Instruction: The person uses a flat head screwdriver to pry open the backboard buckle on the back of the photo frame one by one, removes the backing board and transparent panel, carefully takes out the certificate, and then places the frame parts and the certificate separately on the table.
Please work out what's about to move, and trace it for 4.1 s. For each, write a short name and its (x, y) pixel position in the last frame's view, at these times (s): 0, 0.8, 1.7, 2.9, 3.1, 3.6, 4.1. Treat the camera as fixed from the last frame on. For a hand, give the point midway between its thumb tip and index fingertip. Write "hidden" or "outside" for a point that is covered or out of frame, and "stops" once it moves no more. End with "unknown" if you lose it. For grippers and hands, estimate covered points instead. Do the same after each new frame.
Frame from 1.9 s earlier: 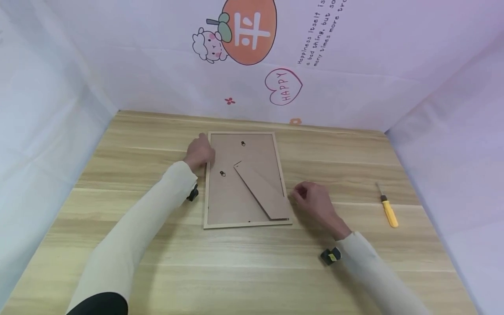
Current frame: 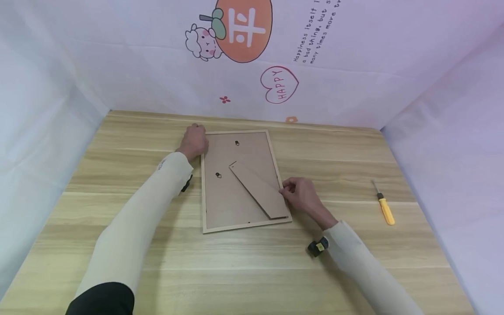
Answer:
left hand: (207, 136) (201, 142) (201, 148) (195, 162) (195, 160) (194, 164) (195, 167)
right hand: (286, 190) (287, 183) (288, 172) (290, 171) stops

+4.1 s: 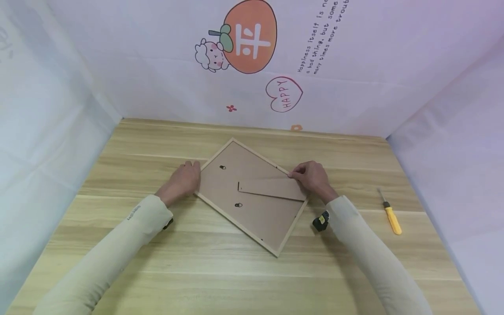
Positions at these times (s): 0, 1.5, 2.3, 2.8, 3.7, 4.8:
right hand: (296, 175) (294, 174) (309, 175) (314, 179) (308, 185) (307, 181)

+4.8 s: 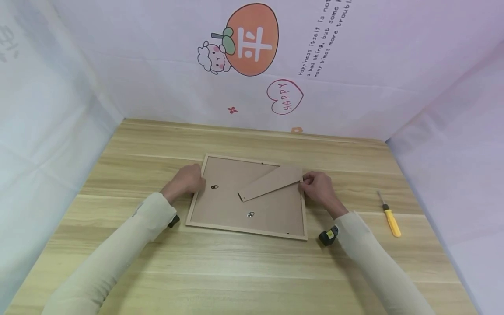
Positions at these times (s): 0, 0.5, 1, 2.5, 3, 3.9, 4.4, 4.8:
right hand: (307, 182) (306, 181) (306, 180) (246, 200) (246, 200) (242, 199) (240, 200) (254, 187)

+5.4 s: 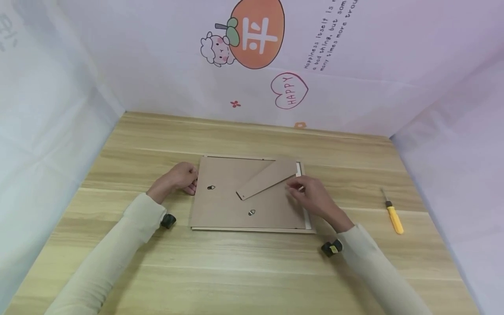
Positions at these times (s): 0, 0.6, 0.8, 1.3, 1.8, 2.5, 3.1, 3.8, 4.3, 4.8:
brown backing board with stand: (247, 192) (247, 193) (246, 193) (246, 192) (247, 192) (254, 194) (283, 188) hidden hidden (344, 182)
right hand: (292, 188) (304, 188) (303, 188) (306, 184) (303, 183) (306, 185) (341, 189) unknown

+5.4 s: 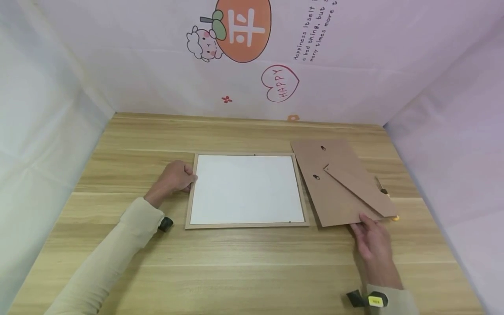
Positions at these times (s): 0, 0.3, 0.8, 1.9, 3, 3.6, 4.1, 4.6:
brown backing board with stand: (341, 181) (341, 181) (344, 186) (345, 192) stops
right hand: (367, 210) (370, 215) (371, 222) (379, 236) (373, 241) (357, 221) (329, 203) (306, 205)

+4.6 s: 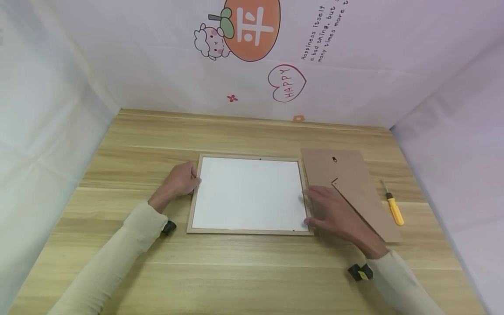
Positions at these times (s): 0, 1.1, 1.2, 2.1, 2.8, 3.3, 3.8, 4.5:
right hand: (310, 207) (303, 216) (303, 216) (303, 203) (303, 209) (304, 213) (304, 212) (302, 197)

